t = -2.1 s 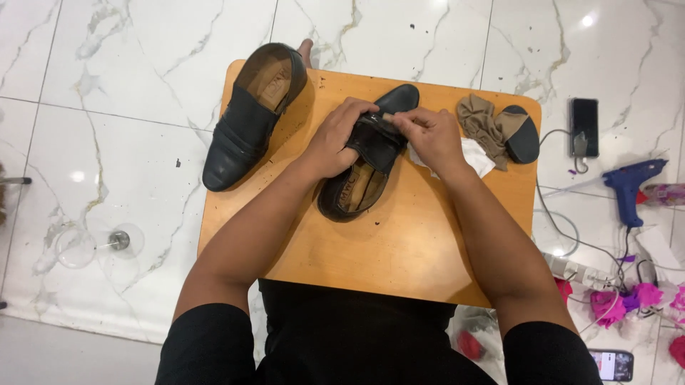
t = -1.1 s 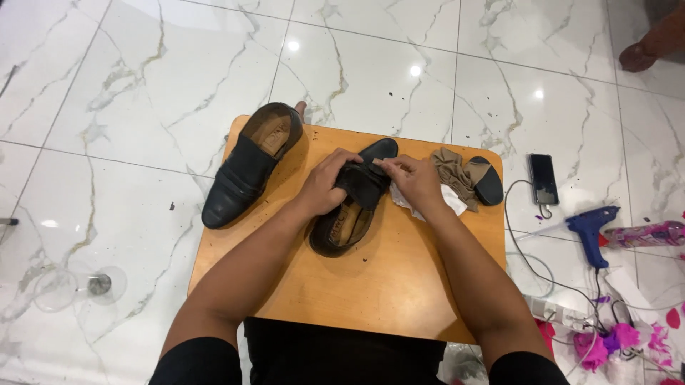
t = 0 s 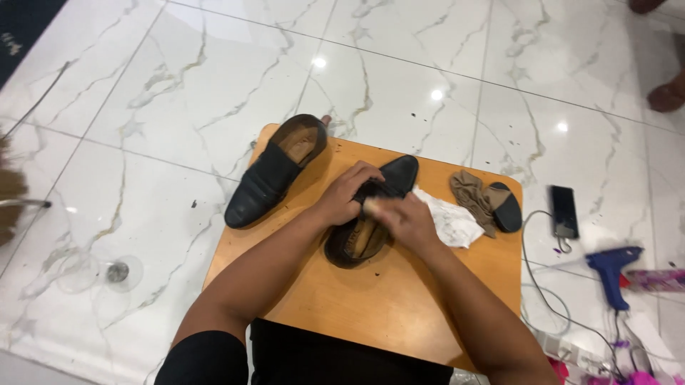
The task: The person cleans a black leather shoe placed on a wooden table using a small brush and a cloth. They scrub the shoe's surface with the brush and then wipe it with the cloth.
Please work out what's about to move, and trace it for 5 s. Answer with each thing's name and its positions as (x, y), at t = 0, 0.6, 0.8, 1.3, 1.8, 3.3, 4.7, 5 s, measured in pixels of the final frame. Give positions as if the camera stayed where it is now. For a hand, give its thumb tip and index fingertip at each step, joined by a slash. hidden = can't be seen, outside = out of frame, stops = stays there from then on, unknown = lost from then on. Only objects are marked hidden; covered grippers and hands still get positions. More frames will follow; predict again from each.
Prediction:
small wooden shoe brush: (375, 206) (388, 193) (393, 187) (379, 197) (389, 189) (367, 212) (379, 195) (375, 202)
right hand: (378, 213)/(378, 206) (380, 203)/(383, 199) (386, 193)/(386, 189) (375, 202)/(375, 196) (387, 187)/(385, 191) (369, 217)/(369, 211) (381, 201)/(376, 198) (375, 203)/(370, 203)

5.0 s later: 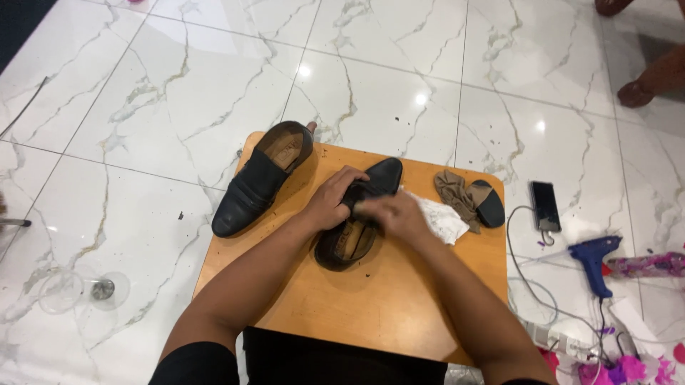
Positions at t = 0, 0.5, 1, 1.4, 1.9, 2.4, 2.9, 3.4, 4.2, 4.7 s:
small wooden shoe brush: (363, 207) (371, 195) (371, 199) (379, 187) (361, 216) (379, 191) (368, 207) (365, 211) (371, 210) (381, 206)
left hand: (347, 207)/(367, 181) (345, 210)/(366, 185) (345, 205)/(367, 184) (346, 208)/(367, 185) (348, 206)/(367, 185) (345, 209)/(367, 184) (344, 206)/(365, 185) (342, 210)/(356, 200) (343, 213)/(359, 199) (346, 216)/(359, 208)
right hand: (362, 208)/(358, 208) (370, 192)/(369, 198) (369, 207)/(370, 204) (383, 192)/(381, 192) (366, 219)/(366, 211) (378, 200)/(375, 192) (370, 213)/(366, 209) (368, 220)/(369, 206) (368, 215)/(366, 210) (380, 213)/(382, 203)

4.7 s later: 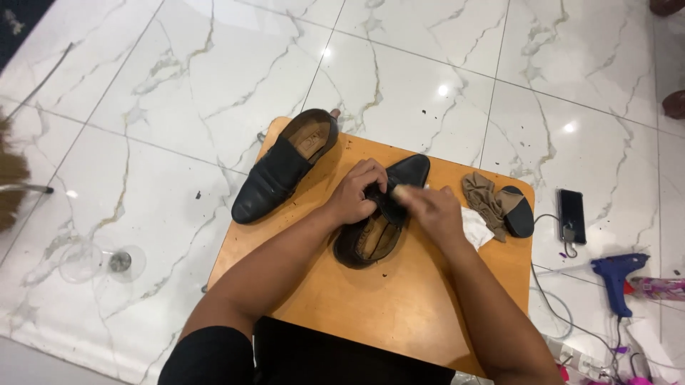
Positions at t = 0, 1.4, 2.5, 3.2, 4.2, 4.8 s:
small wooden shoe brush: (402, 194) (398, 184) (391, 200) (390, 199) (407, 177) (400, 188)
black leather shoe: (382, 211) (380, 205) (383, 204) (386, 204) (382, 199) (386, 195)
left hand: (366, 201)/(381, 194) (365, 196)/(372, 188) (367, 195)/(365, 195) (371, 189)/(360, 195) (375, 180)/(365, 188) (379, 178)/(368, 184)
right hand: (401, 200)/(404, 191) (402, 188)/(398, 182) (389, 208)/(390, 196) (387, 209)/(387, 198) (405, 185)/(405, 178) (398, 198)/(399, 189)

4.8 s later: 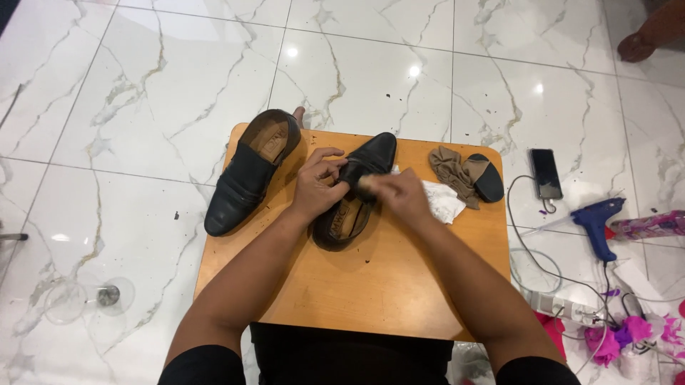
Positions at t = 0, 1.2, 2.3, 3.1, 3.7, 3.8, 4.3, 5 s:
small wooden shoe brush: (368, 183) (359, 190) (363, 189) (373, 177) (358, 195) (377, 168) (355, 192) (372, 171)
right hand: (368, 192)/(368, 184) (362, 197)/(357, 188) (367, 196)/(365, 192) (368, 182)/(367, 186) (365, 197)/(362, 195) (382, 176)/(375, 178) (362, 199)/(359, 190) (370, 176)/(371, 171)

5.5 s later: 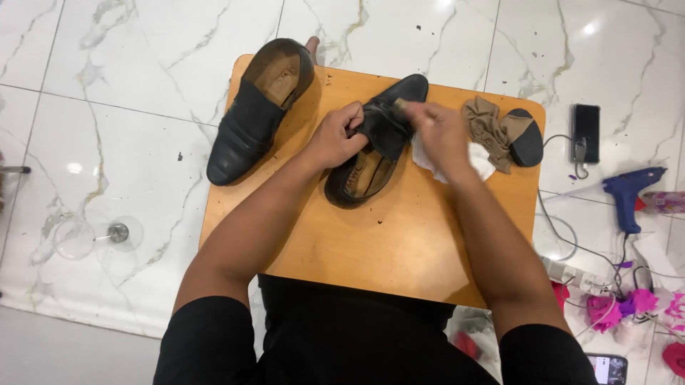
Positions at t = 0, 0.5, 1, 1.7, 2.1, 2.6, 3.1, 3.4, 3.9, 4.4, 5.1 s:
small wooden shoe brush: (404, 106) (397, 104) (390, 110) (381, 121) (382, 117) (392, 111) (391, 105) (387, 112) (397, 98) (383, 119) (390, 118)
left hand: (362, 136)/(350, 131) (360, 133)/(351, 126) (356, 129)/(351, 119) (354, 127)/(350, 119) (358, 129)/(354, 122) (357, 129)/(352, 122) (358, 127)/(351, 121) (357, 131)/(349, 121) (356, 129)/(349, 123) (356, 130)/(351, 126) (357, 125)/(353, 114)
right hand: (405, 112)/(401, 109) (400, 111)/(399, 106) (395, 119)/(388, 113) (390, 127)/(379, 122) (378, 125)/(369, 118) (395, 111)/(390, 109) (398, 111)/(389, 110) (390, 118)/(387, 109) (406, 104)/(398, 103) (382, 119)/(380, 119) (391, 129)/(390, 109)

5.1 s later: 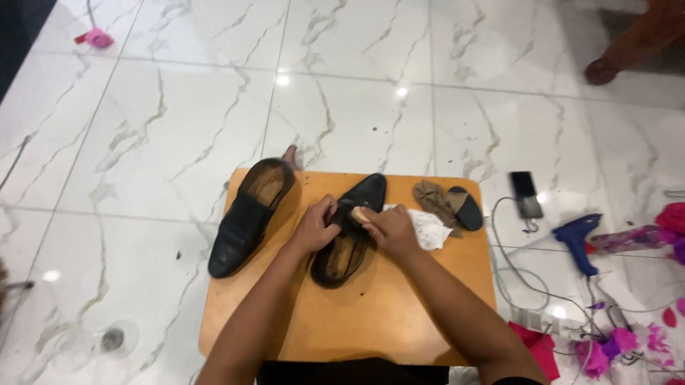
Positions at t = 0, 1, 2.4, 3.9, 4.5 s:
small wooden shoe brush: (361, 216) (357, 219) (363, 206) (358, 219) (348, 231)
left hand: (335, 224)/(330, 216) (333, 223)/(337, 206) (336, 222)/(343, 209) (335, 230)/(344, 220) (330, 232)/(344, 214)
right hand: (363, 225)/(360, 209) (364, 230)/(357, 210) (368, 211)/(369, 214) (358, 218)/(360, 230) (356, 234)/(351, 233)

